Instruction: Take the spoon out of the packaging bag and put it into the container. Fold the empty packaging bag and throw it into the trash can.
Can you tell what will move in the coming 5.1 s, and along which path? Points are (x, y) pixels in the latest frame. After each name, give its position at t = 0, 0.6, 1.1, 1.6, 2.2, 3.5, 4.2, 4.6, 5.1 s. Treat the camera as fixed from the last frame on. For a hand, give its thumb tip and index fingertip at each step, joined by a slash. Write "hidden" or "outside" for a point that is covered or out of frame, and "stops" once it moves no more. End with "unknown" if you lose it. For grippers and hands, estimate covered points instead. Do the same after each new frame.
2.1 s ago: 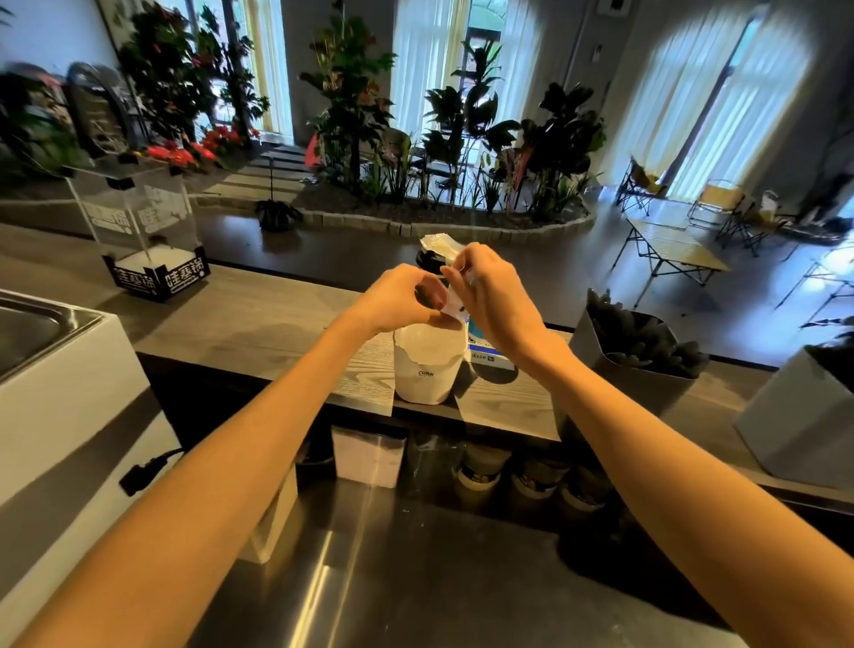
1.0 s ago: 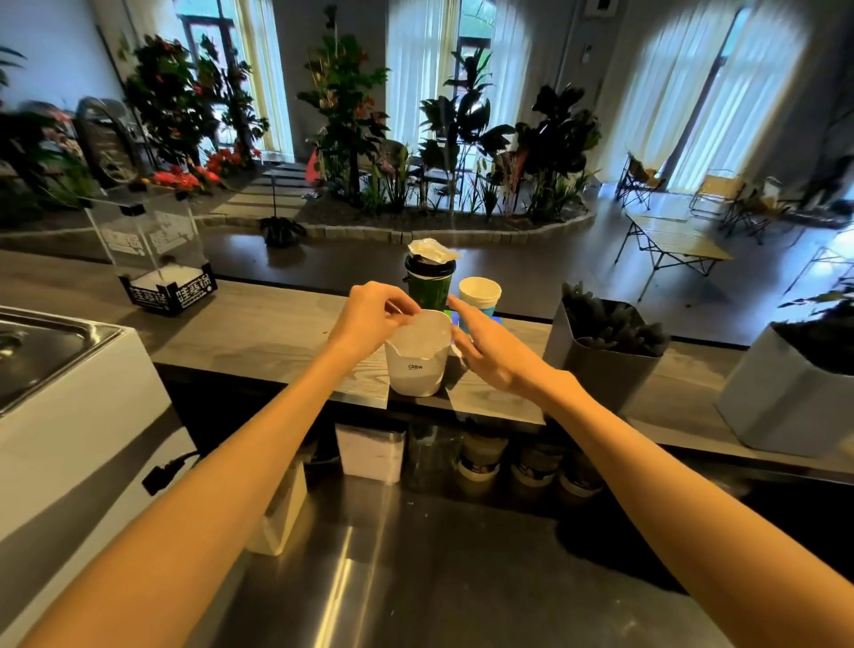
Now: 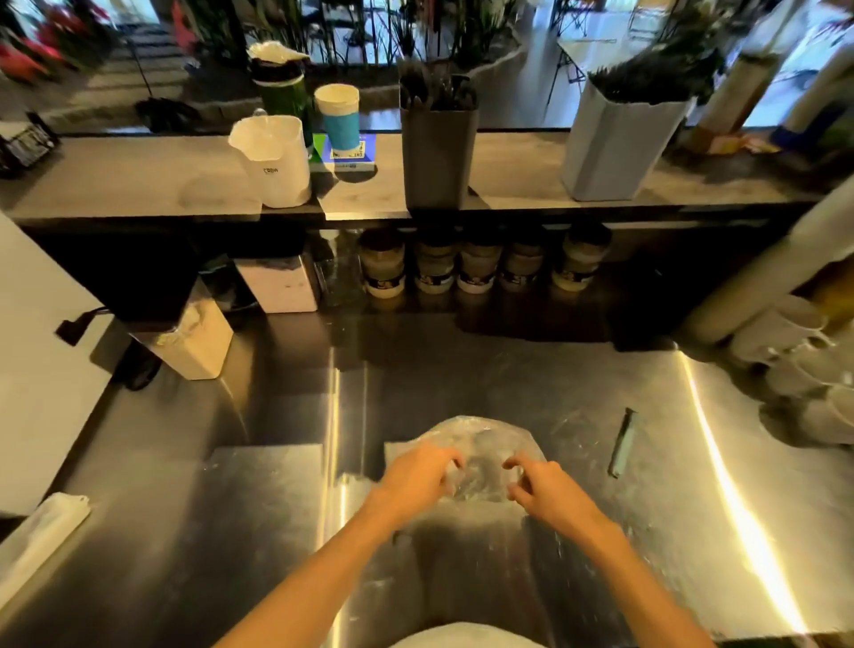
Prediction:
clear plastic packaging bag: (474, 457) (493, 436) (484, 470) (498, 516) (501, 497) (484, 398) (493, 402) (447, 404) (407, 416)
left hand: (451, 487)/(464, 469) (459, 486)/(452, 409) (371, 423)/(389, 412) (435, 497)/(440, 489) (455, 463)/(462, 456) (367, 362)/(375, 368) (406, 394)/(403, 399) (385, 348)/(387, 335) (397, 322)/(409, 315)
right hand: (510, 489)/(504, 471) (517, 470)/(523, 401) (524, 432)/(520, 420) (500, 502)/(494, 442) (517, 464)/(527, 466) (546, 417)/(535, 415) (549, 433)/(539, 429) (515, 450)/(547, 416) (466, 426)/(463, 411)

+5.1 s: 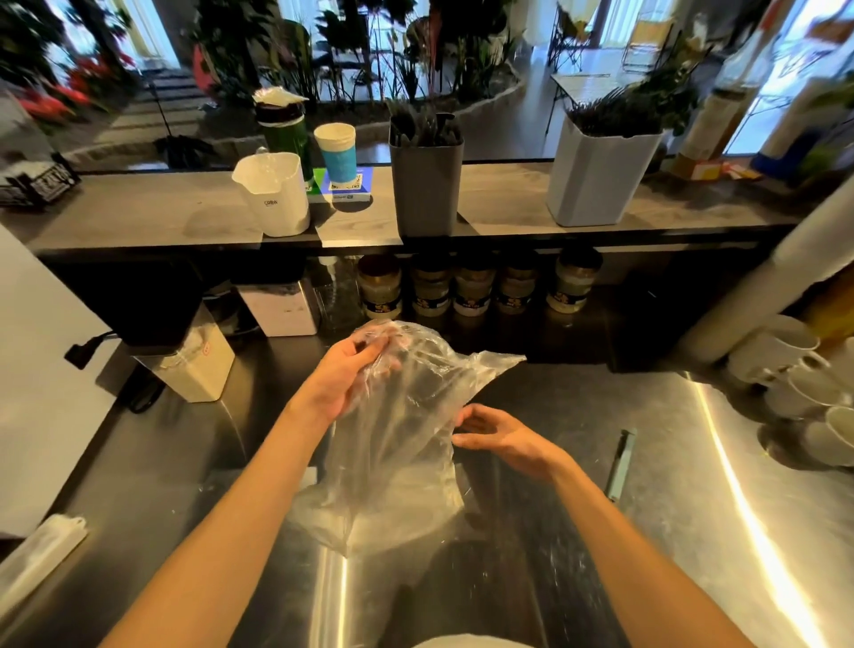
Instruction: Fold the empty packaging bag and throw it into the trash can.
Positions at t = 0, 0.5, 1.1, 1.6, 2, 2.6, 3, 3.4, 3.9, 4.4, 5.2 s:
clear plastic packaging bag: (394, 434) (437, 428) (463, 429) (467, 399) (465, 403) (444, 443) (469, 440) (457, 428) (452, 406) (480, 435) (471, 430)
left hand: (386, 343)/(398, 336) (365, 366)/(371, 374) (411, 390)/(416, 389) (387, 375)/(393, 358) (362, 325)/(387, 366) (401, 396)/(406, 397) (432, 435)/(436, 437) (420, 421)/(421, 417) (383, 440)/(377, 405) (439, 428)/(431, 367) (458, 408)/(449, 394)
right hand: (454, 444)/(452, 430) (494, 422)/(483, 412) (528, 395)/(505, 406) (556, 398)/(542, 377) (571, 373)/(537, 371) (507, 474)/(499, 466) (526, 411)/(514, 410) (488, 440)/(489, 459) (512, 435)/(508, 433) (515, 372)/(504, 370) (489, 429)/(488, 425)

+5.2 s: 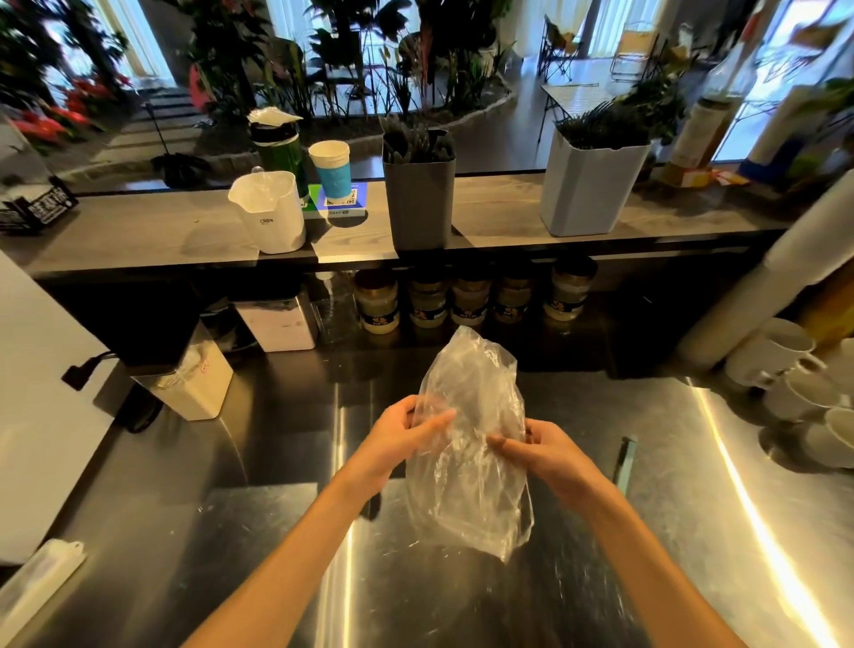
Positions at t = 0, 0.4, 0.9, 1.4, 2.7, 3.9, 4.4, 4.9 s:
clear plastic packaging bag: (470, 444) (470, 447) (484, 450) (461, 434) (470, 432) (469, 460) (459, 473) (497, 508)
left hand: (457, 422)/(447, 408) (440, 432)/(443, 412) (408, 396)/(427, 394) (444, 432)/(435, 402) (426, 418)/(433, 394) (445, 462)/(444, 431) (423, 427)/(451, 442) (476, 516)/(479, 474)
right hand: (489, 442)/(487, 438) (497, 449)/(486, 443) (517, 430)/(505, 432) (532, 417)/(506, 392) (514, 432)/(504, 411) (507, 470)/(495, 432) (520, 480)/(480, 475) (513, 527)/(518, 498)

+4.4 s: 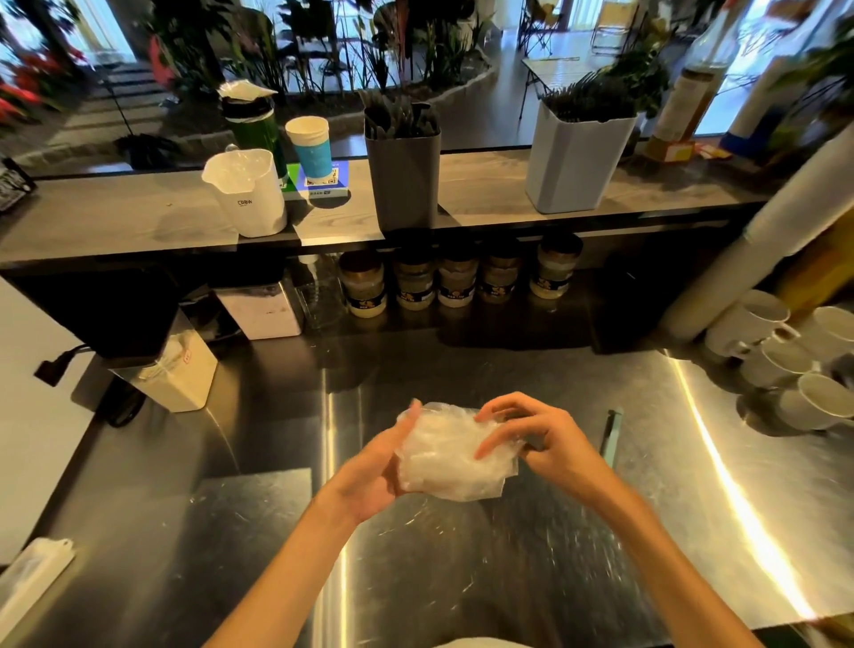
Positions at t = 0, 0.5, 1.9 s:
clear plastic packaging bag: (454, 452) (492, 484) outside
left hand: (416, 408)/(445, 421) (472, 492)/(473, 452) outside
right hand: (514, 455)/(475, 452) (508, 501)/(512, 473) outside

